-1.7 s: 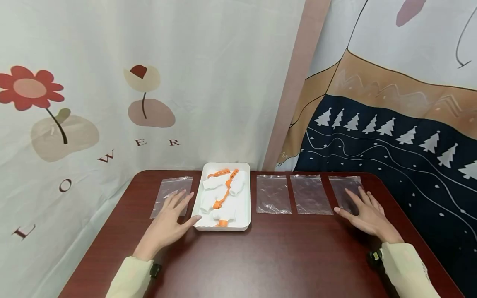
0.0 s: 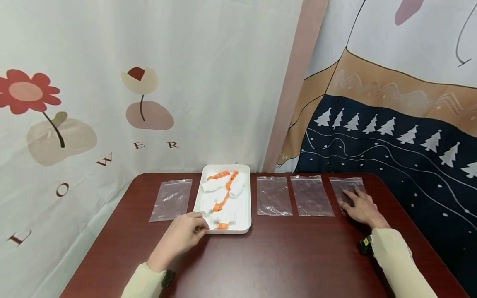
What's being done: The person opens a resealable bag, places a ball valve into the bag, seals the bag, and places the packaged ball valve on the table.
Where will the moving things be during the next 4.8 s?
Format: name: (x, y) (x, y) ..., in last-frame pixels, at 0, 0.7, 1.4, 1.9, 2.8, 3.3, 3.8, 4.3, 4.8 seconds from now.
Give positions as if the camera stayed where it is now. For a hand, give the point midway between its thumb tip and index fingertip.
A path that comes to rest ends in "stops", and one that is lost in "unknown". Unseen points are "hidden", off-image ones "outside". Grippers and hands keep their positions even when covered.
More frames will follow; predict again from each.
clear resealable plastic bag: (351, 195) (351, 202) (355, 209) (356, 213) stops
right hand: (337, 198) (338, 204) (340, 212) (342, 215) (362, 194) (357, 198) (358, 200) (357, 200) (361, 199)

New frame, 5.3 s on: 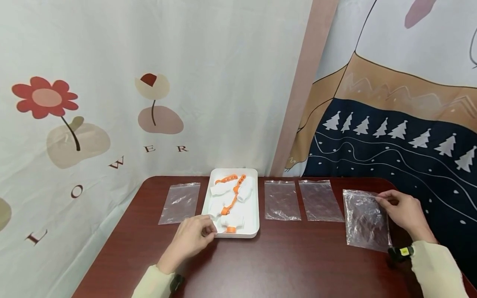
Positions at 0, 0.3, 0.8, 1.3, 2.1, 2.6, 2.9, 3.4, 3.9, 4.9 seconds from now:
clear resealable plastic bag: (367, 219) (364, 217) (351, 213) (338, 209) (312, 212) (292, 216) (287, 223) (282, 229) (278, 232) (269, 220)
left hand: (208, 236) (208, 236) (207, 236) (207, 236) (216, 230) (237, 209) (250, 200) (265, 211) (260, 217) (262, 218)
right hand: (373, 199) (372, 196) (359, 193) (349, 192) (320, 193) (299, 197) (288, 202) (277, 210) (272, 214) (273, 211)

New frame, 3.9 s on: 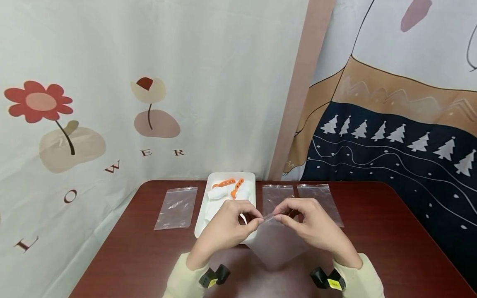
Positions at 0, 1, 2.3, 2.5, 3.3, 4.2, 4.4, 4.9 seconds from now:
clear resealable plastic bag: (274, 238) (266, 226) (269, 236) (269, 231) (271, 231) (269, 228) stops
left hand: (256, 223) (258, 223) (267, 223) (264, 223) (260, 227) (248, 226) (242, 224) (234, 227)
right hand: (269, 219) (269, 216) (262, 227) (265, 227) (267, 230) (273, 223) (277, 223) (281, 224)

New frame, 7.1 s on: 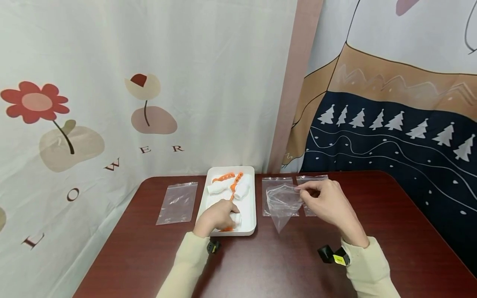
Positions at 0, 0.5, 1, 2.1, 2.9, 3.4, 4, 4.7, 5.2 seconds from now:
clear resealable plastic bag: (283, 205) (283, 206) (283, 207) (282, 208) (279, 211) (278, 214) (275, 216) (275, 221) (279, 221)
white ball valve with orange handle: (231, 222) (232, 221) (233, 216) (241, 199) (240, 187) (247, 181) (266, 187) (280, 202) (280, 206)
left hand: (229, 221) (228, 223) (225, 217) (238, 195) (236, 179) (242, 173) (259, 180) (276, 195) (275, 200)
right hand: (294, 192) (293, 193) (293, 193) (292, 193) (286, 196) (283, 198) (281, 200) stops

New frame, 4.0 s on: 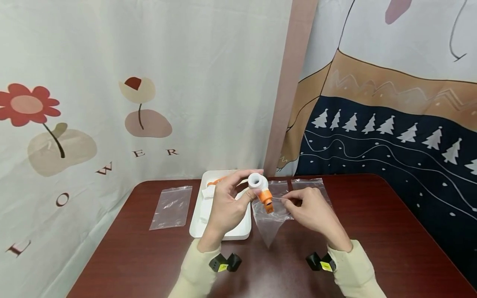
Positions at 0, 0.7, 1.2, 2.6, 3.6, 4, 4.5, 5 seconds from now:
clear resealable plastic bag: (271, 219) (271, 224) (274, 224) (279, 219) (271, 211) (266, 209) (266, 211) (268, 218)
white ball valve with orange handle: (261, 190) (275, 205) (274, 209) (278, 219) (269, 217) (263, 213) (265, 214) (262, 223)
left hand: (255, 183) (271, 198) (270, 203) (267, 203) (257, 191) (252, 188) (244, 195) (242, 212)
right hand: (276, 203) (275, 202) (275, 202) (273, 202) (273, 210) (269, 223) (272, 216) (276, 214)

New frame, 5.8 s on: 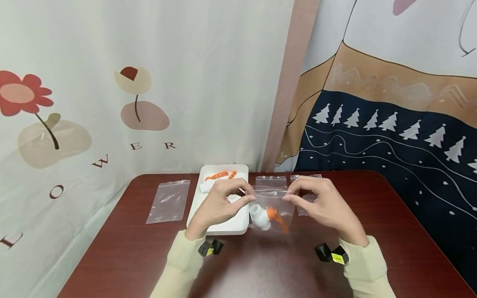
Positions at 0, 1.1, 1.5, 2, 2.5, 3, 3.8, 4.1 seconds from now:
left hand: (248, 201) (246, 190) (244, 196) (247, 193) (258, 200) (264, 203) (262, 202) (266, 202)
right hand: (280, 200) (280, 194) (278, 196) (281, 195) (269, 201) (264, 205) (271, 206) (269, 205)

